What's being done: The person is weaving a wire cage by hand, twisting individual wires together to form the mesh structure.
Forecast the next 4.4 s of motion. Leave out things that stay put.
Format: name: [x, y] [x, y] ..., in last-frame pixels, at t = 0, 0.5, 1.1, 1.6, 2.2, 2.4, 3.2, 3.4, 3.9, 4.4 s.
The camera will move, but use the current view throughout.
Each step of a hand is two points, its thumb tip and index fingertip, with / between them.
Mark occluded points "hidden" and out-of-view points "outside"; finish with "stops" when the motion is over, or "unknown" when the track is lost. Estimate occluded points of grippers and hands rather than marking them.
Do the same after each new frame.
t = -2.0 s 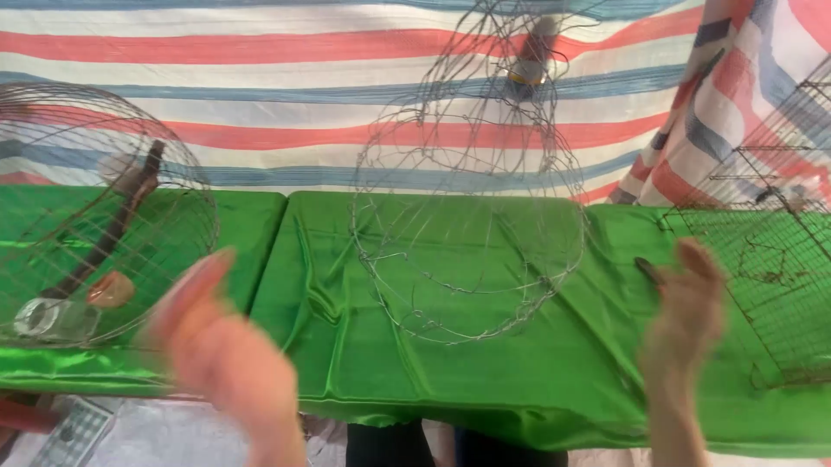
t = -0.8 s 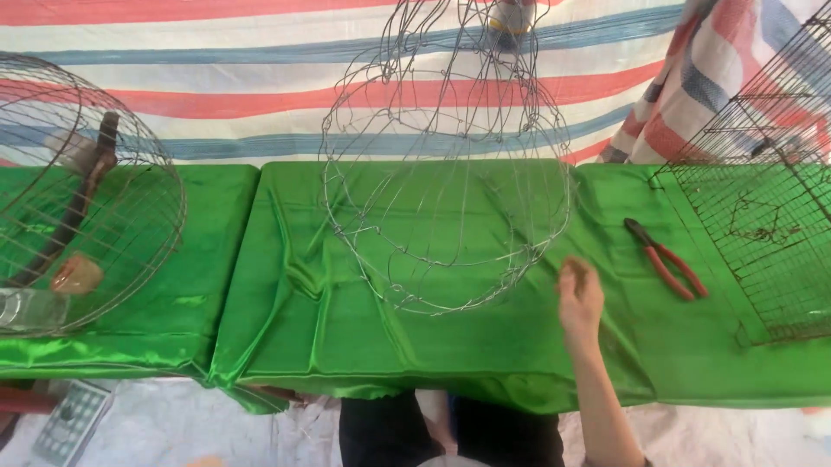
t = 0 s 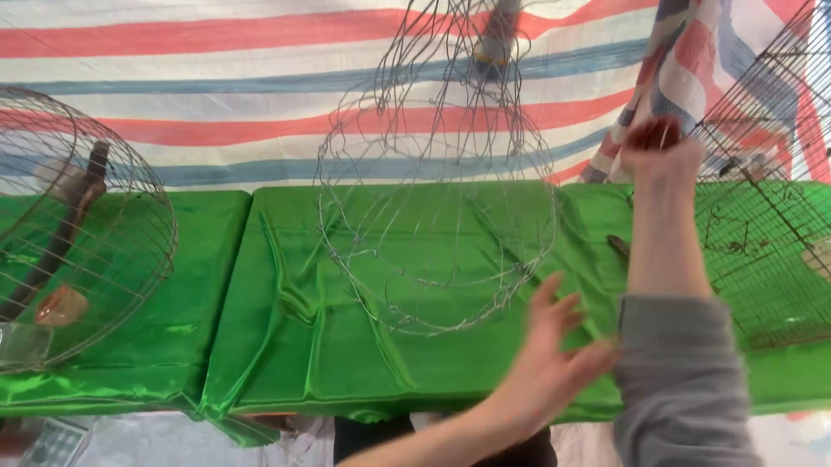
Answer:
unfinished silver wire cage: [439, 175] [439, 175] [438, 173] [435, 170] [428, 174] [428, 174] [405, 160] stops
right hand: [679, 143]/[675, 124] [733, 43]/[718, 39] [560, 208]/[557, 206] [552, 193]/[548, 181] [566, 261]/[562, 249] [511, 318]/[505, 293] [447, 271]/[433, 257] [447, 276]/[429, 244] [452, 275]/[434, 242] [450, 283]/[433, 247]

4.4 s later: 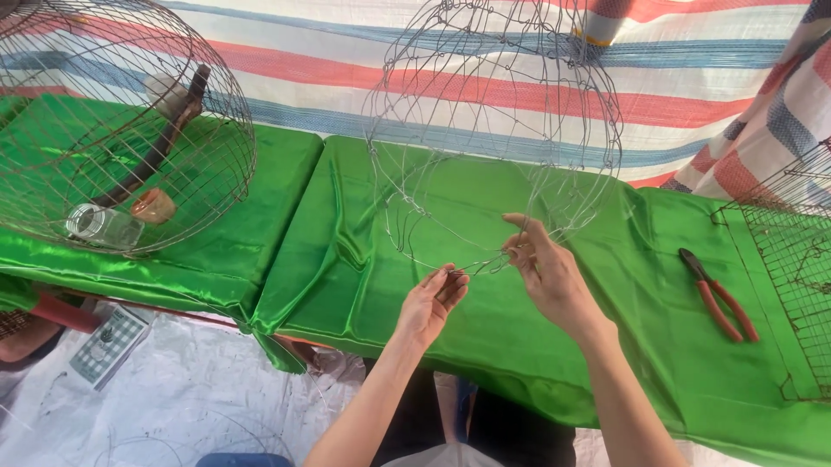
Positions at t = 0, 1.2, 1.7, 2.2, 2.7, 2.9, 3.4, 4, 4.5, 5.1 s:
unfinished silver wire cage: [493, 127] [498, 149] [501, 148] [506, 143] [508, 136] [508, 133] [495, 124] [494, 133] [501, 120] [500, 121]
left hand: [443, 275]/[449, 267] [452, 298]/[457, 287] [452, 297]/[459, 290] [356, 226]/[358, 224] [394, 123]/[394, 123] [391, 120]/[398, 118] [384, 121]/[392, 124] [454, 276]/[458, 268] [475, 265]/[487, 259] [488, 257]/[495, 246]
right hand: [515, 254]/[505, 215] [515, 288]/[507, 267] [526, 304]/[525, 280] [638, 244]/[640, 236] [640, 163]/[613, 167] [643, 154]/[611, 160] [626, 135]/[601, 145] [514, 281]/[509, 269] [504, 267]/[504, 253] [505, 255]/[505, 254]

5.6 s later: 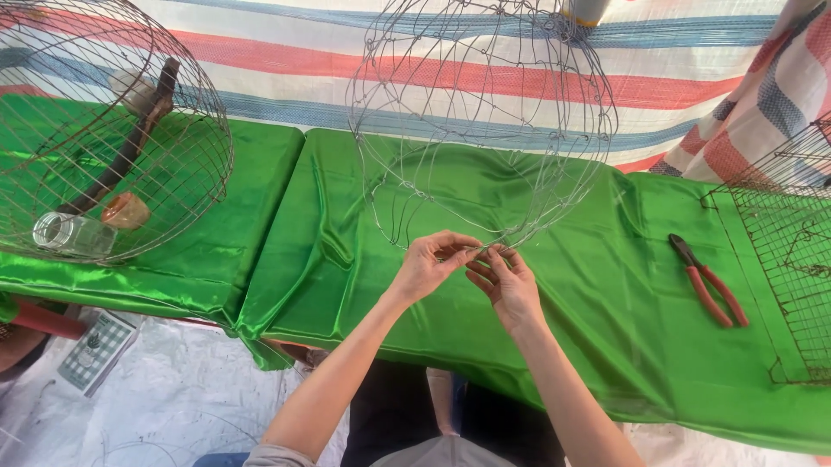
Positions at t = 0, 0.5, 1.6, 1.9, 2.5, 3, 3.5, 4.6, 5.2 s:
unfinished silver wire cage: [483, 112] [484, 112] [484, 114] [484, 115] [485, 122] [484, 131] [483, 136] stops
left hand: [473, 255]/[481, 242] [471, 255]/[479, 240] [431, 263]/[443, 251] [435, 262]/[442, 250] [441, 274]/[442, 263] [440, 279]/[440, 271] [443, 284]/[442, 277] [442, 278]/[440, 278] [443, 276]/[439, 284]
right hand: [493, 251]/[494, 248] [487, 242]/[496, 245] [490, 248]/[496, 245] [490, 245]/[496, 243] [489, 258]/[494, 255] [484, 266]/[492, 260] [482, 273]/[492, 264] [460, 285]/[460, 273] [458, 280]/[460, 282]

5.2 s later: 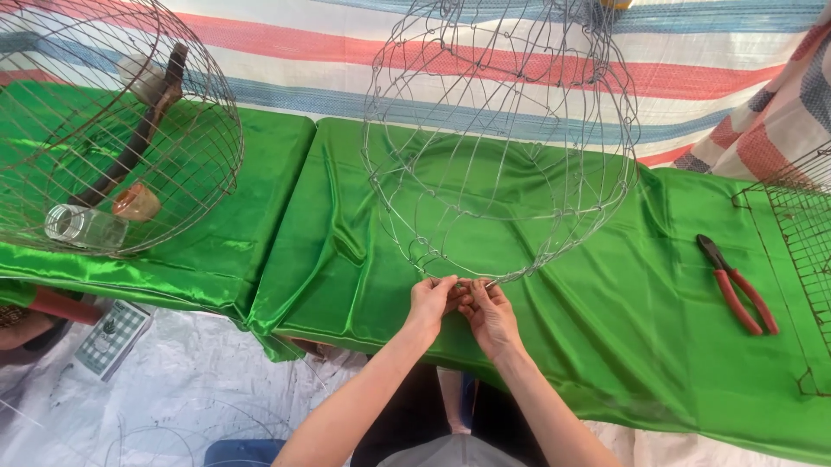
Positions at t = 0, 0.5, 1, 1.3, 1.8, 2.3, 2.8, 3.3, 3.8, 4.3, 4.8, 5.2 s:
unfinished silver wire cage: [500, 130] [502, 126] [511, 119] [506, 119] [505, 118] [504, 118] [503, 119] [506, 121] [507, 117] [500, 118] [497, 115] [496, 113]
left hand: [458, 274]/[453, 282] [455, 276]/[455, 282] [455, 283]/[461, 271] [465, 281]/[467, 272] [474, 283]/[472, 273] [475, 282]/[473, 271] [471, 283]/[470, 273] [459, 293]/[454, 290] [518, 267]/[524, 242] [523, 281]/[486, 260] [504, 298]/[481, 269] [512, 282]/[487, 270]
right hand: [474, 279]/[476, 282] [470, 280]/[476, 284] [484, 272]/[486, 279] [480, 271]/[482, 277] [481, 271]/[479, 274] [479, 268]/[476, 268] [482, 276]/[473, 271] [486, 275]/[477, 275] [489, 274]/[480, 274] [479, 277]/[469, 266] [483, 276]/[476, 272] [482, 275]/[475, 273]

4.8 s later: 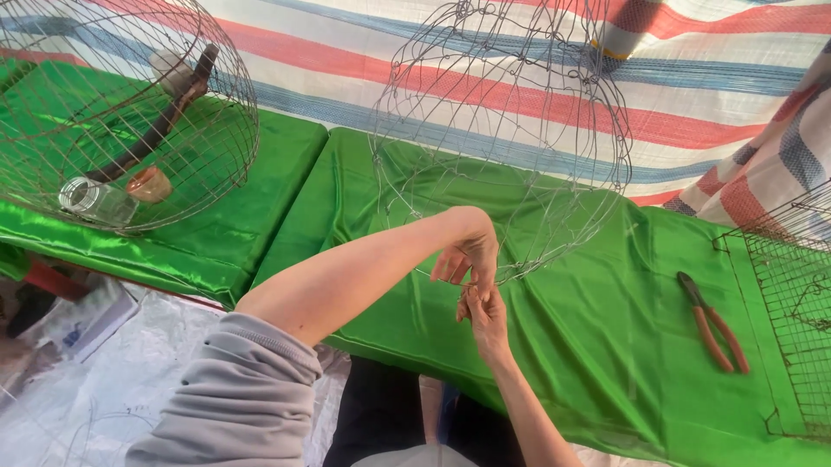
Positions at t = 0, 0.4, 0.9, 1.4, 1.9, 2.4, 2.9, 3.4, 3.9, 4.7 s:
left hand: [493, 305]/[474, 280] [502, 292]/[479, 281] [508, 286]/[484, 277] [506, 283]/[480, 285] [508, 280]/[478, 283] [501, 278]/[477, 282] [502, 280]/[480, 278] [501, 277]/[483, 278] [494, 280]/[483, 280] [508, 285]/[487, 282]

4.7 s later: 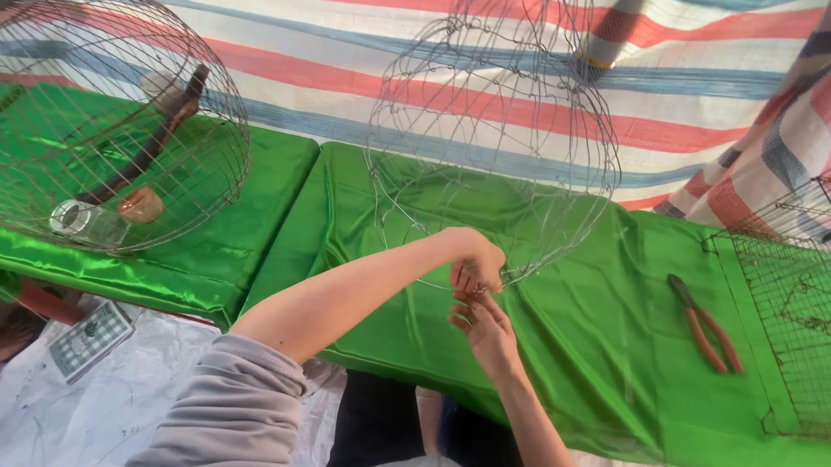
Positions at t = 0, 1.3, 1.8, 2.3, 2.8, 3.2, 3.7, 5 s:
left hand: [500, 294]/[480, 291] [442, 283]/[466, 293] [443, 270]/[463, 269] [453, 283]/[467, 271] [472, 292]/[468, 267] [478, 294]/[467, 265] [475, 292]/[469, 267] [472, 286]/[470, 271]
right hand: [477, 303]/[468, 290] [494, 305]/[489, 300] [495, 288]/[512, 257] [495, 275]/[503, 256] [490, 273]/[488, 269] [492, 271]/[485, 273] [493, 272]/[487, 274] [467, 300]/[482, 280]

